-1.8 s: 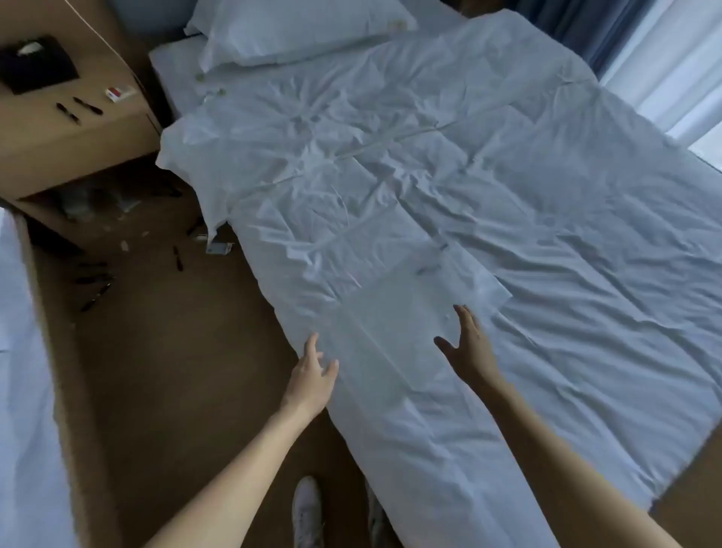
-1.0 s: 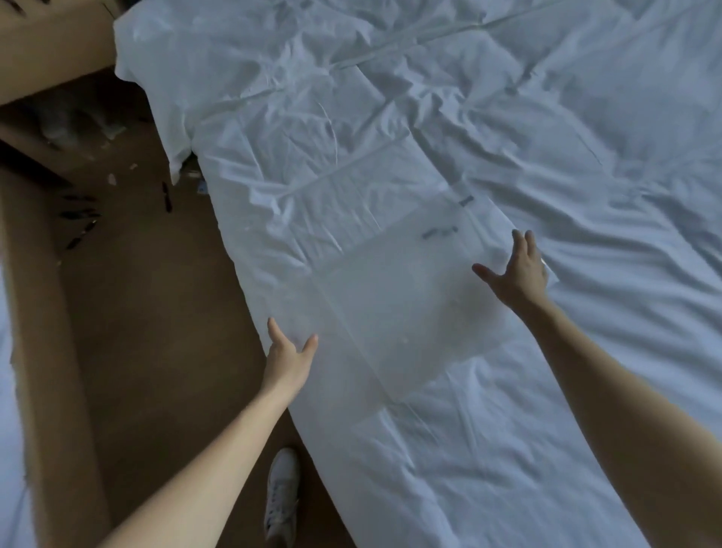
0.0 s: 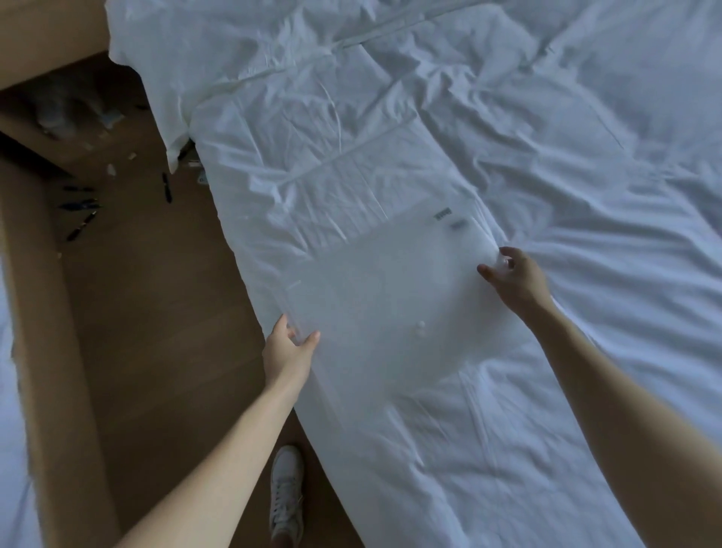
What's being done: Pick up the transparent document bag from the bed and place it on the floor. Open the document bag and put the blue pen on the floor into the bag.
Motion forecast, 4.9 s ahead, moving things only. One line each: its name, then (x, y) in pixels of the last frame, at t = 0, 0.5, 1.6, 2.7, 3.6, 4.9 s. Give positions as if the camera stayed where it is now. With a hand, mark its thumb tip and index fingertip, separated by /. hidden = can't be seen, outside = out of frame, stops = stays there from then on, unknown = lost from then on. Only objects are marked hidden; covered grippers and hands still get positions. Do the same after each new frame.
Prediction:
transparent document bag: (400, 305) (345, 278) outside outside (183, 236) (206, 235)
stack of transparent document bags: (400, 310) (342, 286) outside outside (156, 226) (175, 243)
left hand: (318, 331)/(292, 313) (226, 313)/(200, 291) outside outside (106, 233)/(104, 233) (138, 234)/(129, 224)
right hand: (478, 266)/(501, 248) (422, 237)/(431, 218) outside outside (192, 206)/(200, 201) (209, 209)/(210, 208)

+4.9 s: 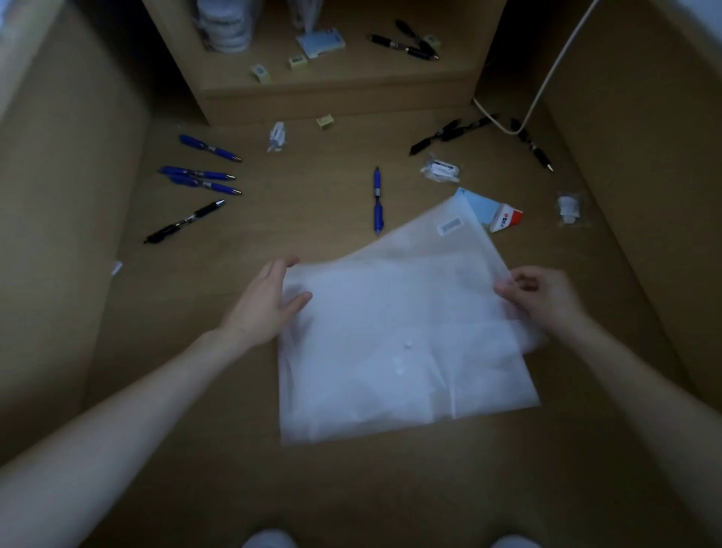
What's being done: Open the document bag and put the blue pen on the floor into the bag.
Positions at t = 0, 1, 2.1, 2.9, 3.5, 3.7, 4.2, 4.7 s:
transparent document bag: (406, 316) (355, 279) (345, 329) (284, 342) (289, 328) (288, 322) (239, 325) (229, 321)
stack of transparent document bags: (404, 356) (400, 347) (405, 348) (400, 344) (432, 344) (447, 347) (452, 344) (439, 311)
left hand: (307, 291)/(294, 258) (302, 271)/(291, 244) (286, 303)/(283, 301) (220, 322)/(197, 312) (357, 316)/(353, 284) (360, 333)/(361, 297) (322, 322)/(317, 298) (327, 285)/(328, 274)
right hand: (493, 287)/(496, 285) (410, 198)/(407, 194) (456, 282)/(490, 256) (481, 309)/(478, 286) (521, 325)/(517, 300) (535, 332)/(534, 306) (545, 330)/(544, 305) (545, 300)/(537, 276)

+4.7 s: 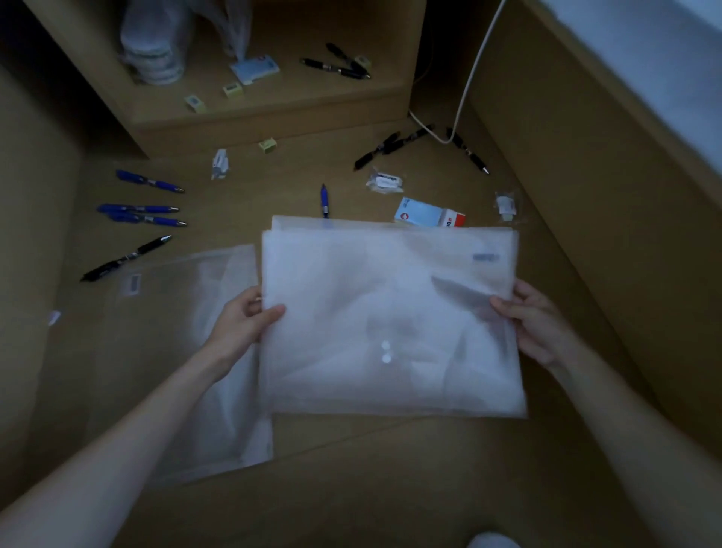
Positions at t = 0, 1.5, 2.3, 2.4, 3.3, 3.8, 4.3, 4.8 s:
transparent document bag: (186, 367) (186, 367) (186, 367) (186, 367) (186, 367) (186, 367) (268, 407) (302, 362)

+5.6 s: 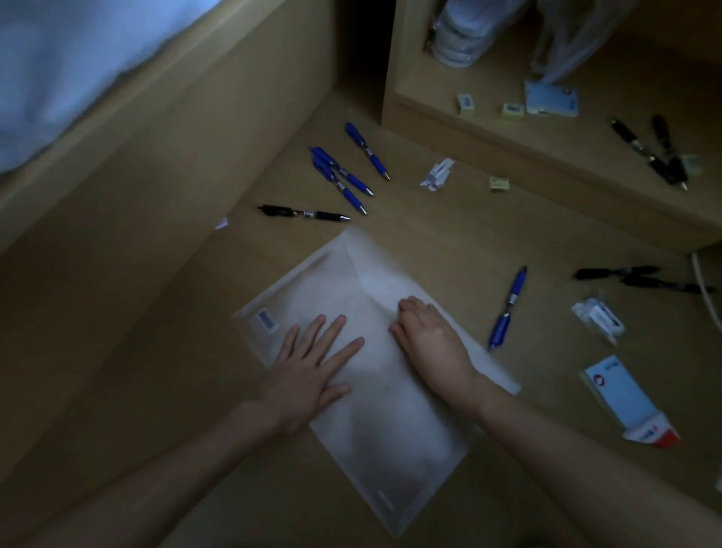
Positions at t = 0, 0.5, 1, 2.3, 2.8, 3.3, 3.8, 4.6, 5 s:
transparent document bag: (372, 373) (374, 361) (383, 371) (413, 365) (402, 388) (397, 388) (389, 392) (405, 406) (409, 410)
left hand: (349, 381)/(354, 341) (351, 374)/(353, 334) (350, 380)/(354, 338) (375, 315)/(380, 274) (382, 329)/(377, 285) (382, 338)/(395, 285) (387, 343)/(388, 306) (402, 343)/(395, 326) (408, 354)/(403, 337)
right hand: (394, 329)/(401, 331) (414, 309)/(412, 312) (438, 309)/(433, 307) (450, 272)/(442, 267) (442, 286)/(433, 284) (442, 276)/(435, 274) (435, 287)/(427, 287) (446, 261)/(448, 249) (468, 303)/(434, 262)

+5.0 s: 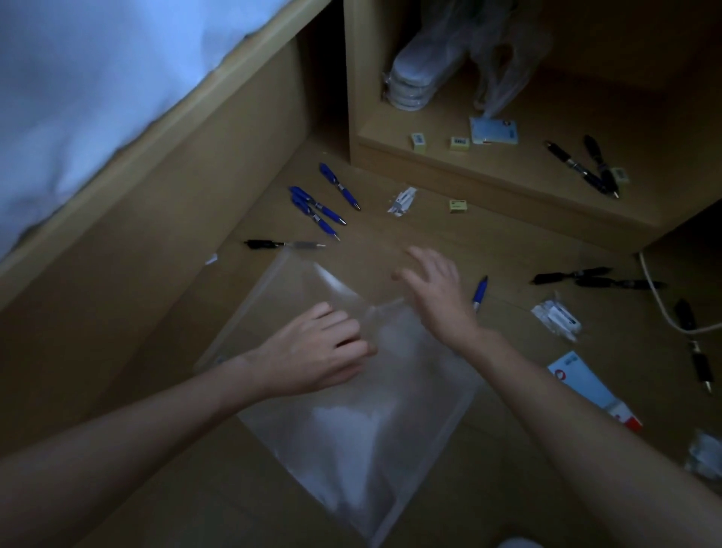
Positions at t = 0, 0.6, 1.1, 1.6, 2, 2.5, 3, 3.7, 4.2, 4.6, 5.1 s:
transparent document bag: (338, 384) (325, 391) (312, 375) (283, 361) (297, 363) (305, 358) (330, 352) (337, 362) (329, 359) (270, 341) (268, 324)
blue pen: (474, 310) (474, 310) (474, 310) (474, 310) (474, 310) (473, 313) (440, 296) (357, 344) (312, 341) stops
left hand: (368, 356)/(365, 342) (346, 357)/(357, 345) (323, 341)/(324, 342) (259, 340)/(253, 319) (285, 347)/(286, 315) (319, 345)/(304, 320) (342, 338)/(334, 312) (350, 346)/(341, 318) (338, 343)/(326, 317) (301, 316)/(287, 294) (298, 291)/(286, 265)
right hand: (432, 312)/(396, 277) (365, 373)/(344, 326) (371, 344)/(349, 292) (350, 333)/(343, 298) (380, 311)/(369, 296) (469, 315)/(474, 296) (439, 304)/(448, 279) (356, 343)/(349, 333) (359, 323)/(361, 307) (364, 227)/(362, 211) (363, 204)/(354, 193)

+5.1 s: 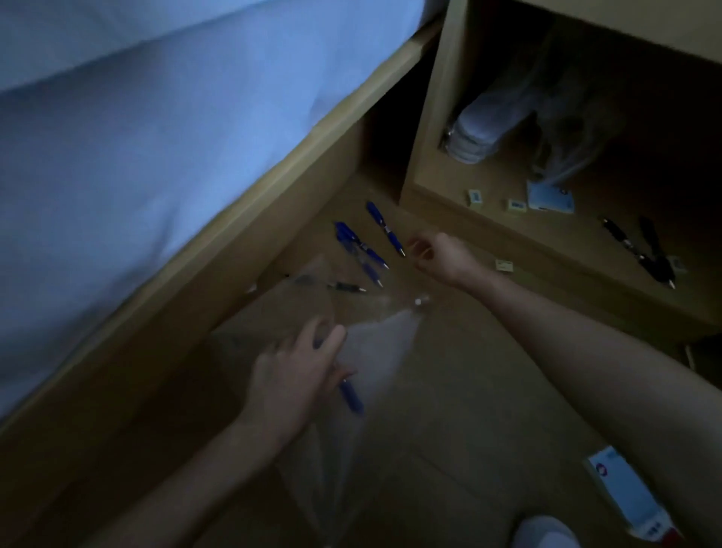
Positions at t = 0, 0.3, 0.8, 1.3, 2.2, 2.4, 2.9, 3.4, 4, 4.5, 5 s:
transparent document bag: (322, 390) (341, 371) (350, 375) (351, 377) (352, 378) (352, 378) (354, 372) (357, 354) (353, 359) (352, 370) (356, 365)
blue pen: (361, 244) (361, 244) (358, 245) (383, 224) (375, 348) (374, 357) stops
blue pen: (359, 259) (359, 259) (359, 259) (359, 259) (359, 259) (359, 259) (359, 259) (359, 259) (385, 232) (434, 200) (404, 304)
left hand: (357, 358)/(345, 325) (359, 350)/(335, 328) (351, 362)/(323, 341) (354, 352)/(325, 330) (363, 359)/(346, 323) (364, 363)/(346, 328) (368, 345)/(343, 314) (374, 325)/(357, 288) (364, 337)/(340, 313) (369, 343)/(348, 314) (378, 342)/(361, 305)
right hand: (417, 259)/(407, 245) (388, 260)/(374, 242) (366, 264)/(347, 265) (381, 225)/(376, 212) (364, 334)/(369, 334) (364, 346)/(369, 345) (380, 277)/(375, 272) (403, 245)/(380, 239) (385, 251)/(372, 243) (427, 195)/(429, 187) (386, 289)/(391, 289)

